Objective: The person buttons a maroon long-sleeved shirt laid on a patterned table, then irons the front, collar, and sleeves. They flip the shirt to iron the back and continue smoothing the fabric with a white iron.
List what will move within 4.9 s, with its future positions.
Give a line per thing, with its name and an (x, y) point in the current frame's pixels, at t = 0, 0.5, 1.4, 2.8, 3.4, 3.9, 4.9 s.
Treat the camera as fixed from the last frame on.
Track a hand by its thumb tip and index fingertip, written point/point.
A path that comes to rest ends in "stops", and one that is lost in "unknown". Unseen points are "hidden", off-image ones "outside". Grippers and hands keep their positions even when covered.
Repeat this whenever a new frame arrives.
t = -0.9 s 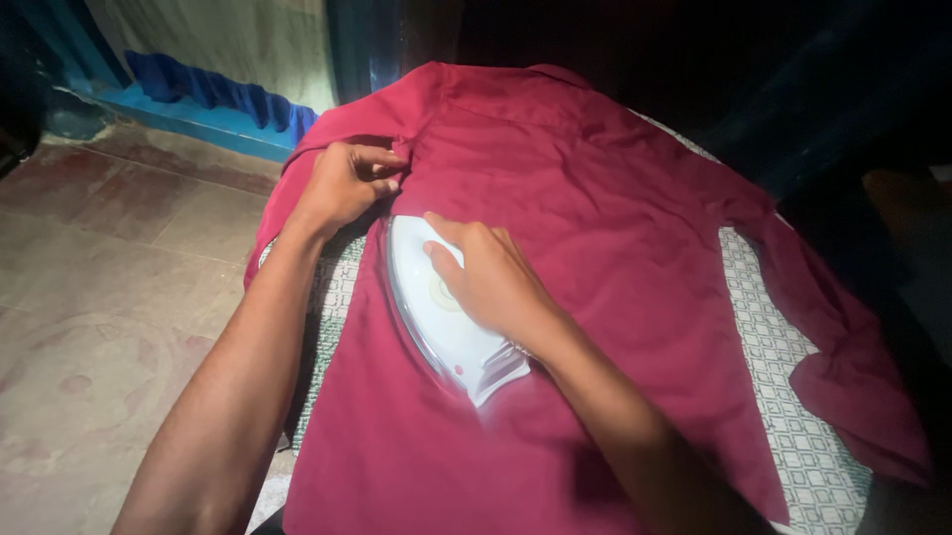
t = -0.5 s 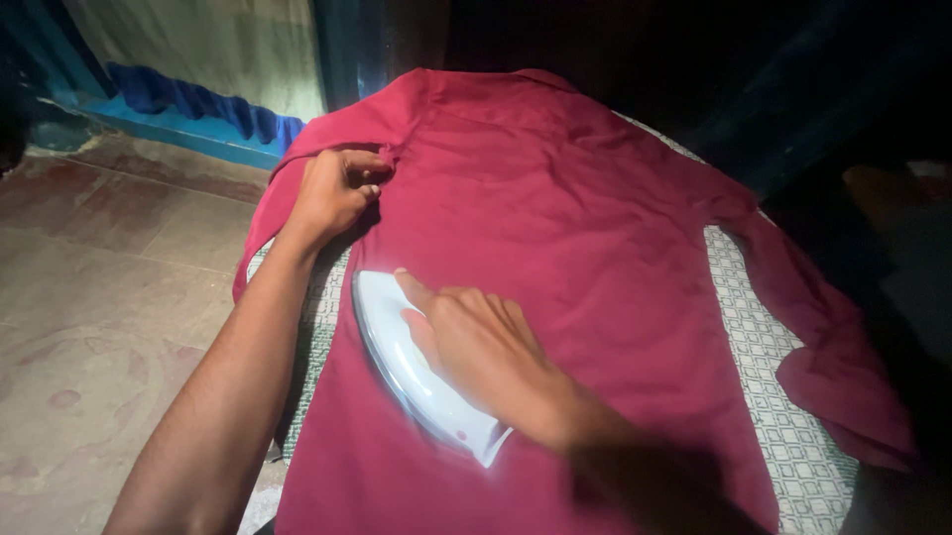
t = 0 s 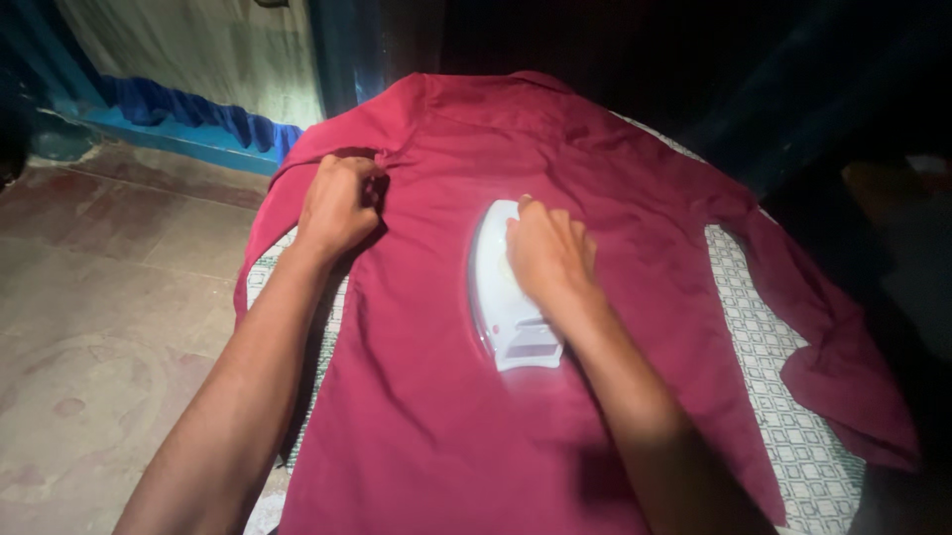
white iron: (515, 285) (522, 260) (493, 225) (461, 220) (455, 219) (456, 216) (460, 201)
left hand: (369, 197)/(382, 175) (420, 226)/(418, 183) (380, 206)/(383, 162) (307, 129)/(293, 137) (346, 161)/(361, 150) (344, 158)/(353, 149) (380, 185)/(378, 148)
right hand: (509, 222)/(521, 212) (516, 196)/(532, 193) (471, 169)/(468, 147) (448, 170)/(433, 148) (438, 172)/(424, 152) (438, 160)/(435, 141) (436, 144)/(435, 129)

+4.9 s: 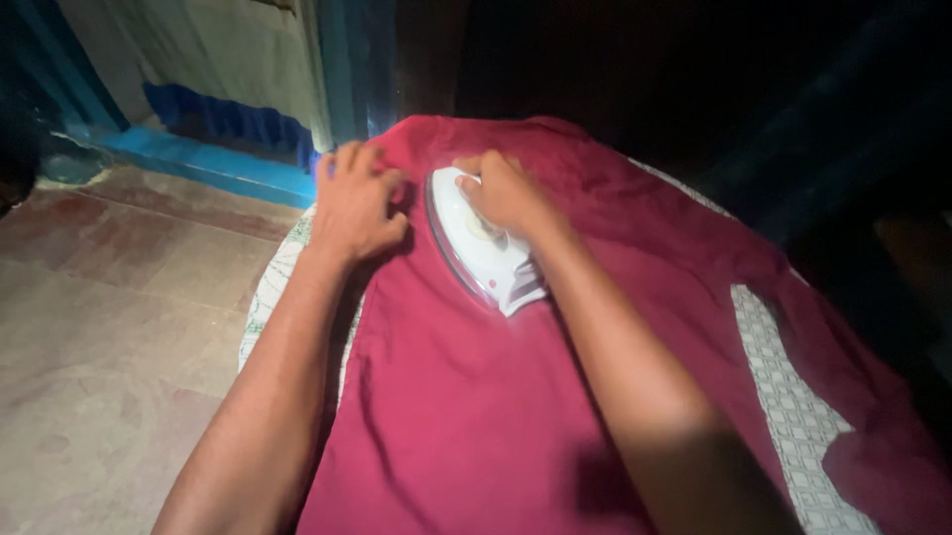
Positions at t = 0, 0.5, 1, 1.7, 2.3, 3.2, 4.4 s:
white iron: (482, 241) (494, 217) (513, 273) (716, 367) (714, 341) (688, 280) (663, 274)
left hand: (400, 217)/(401, 178) (424, 214)/(418, 169) (419, 209)/(421, 169) (481, 254)/(487, 211) (633, 362)/(643, 304) (622, 360)/(631, 304) (558, 280)/(547, 226)
right hand: (463, 181)/(463, 165) (474, 152)/(477, 134) (487, 204)/(493, 195) (720, 303)/(724, 290) (733, 277)/(744, 278) (687, 220)/(692, 208) (652, 220)/(649, 204)

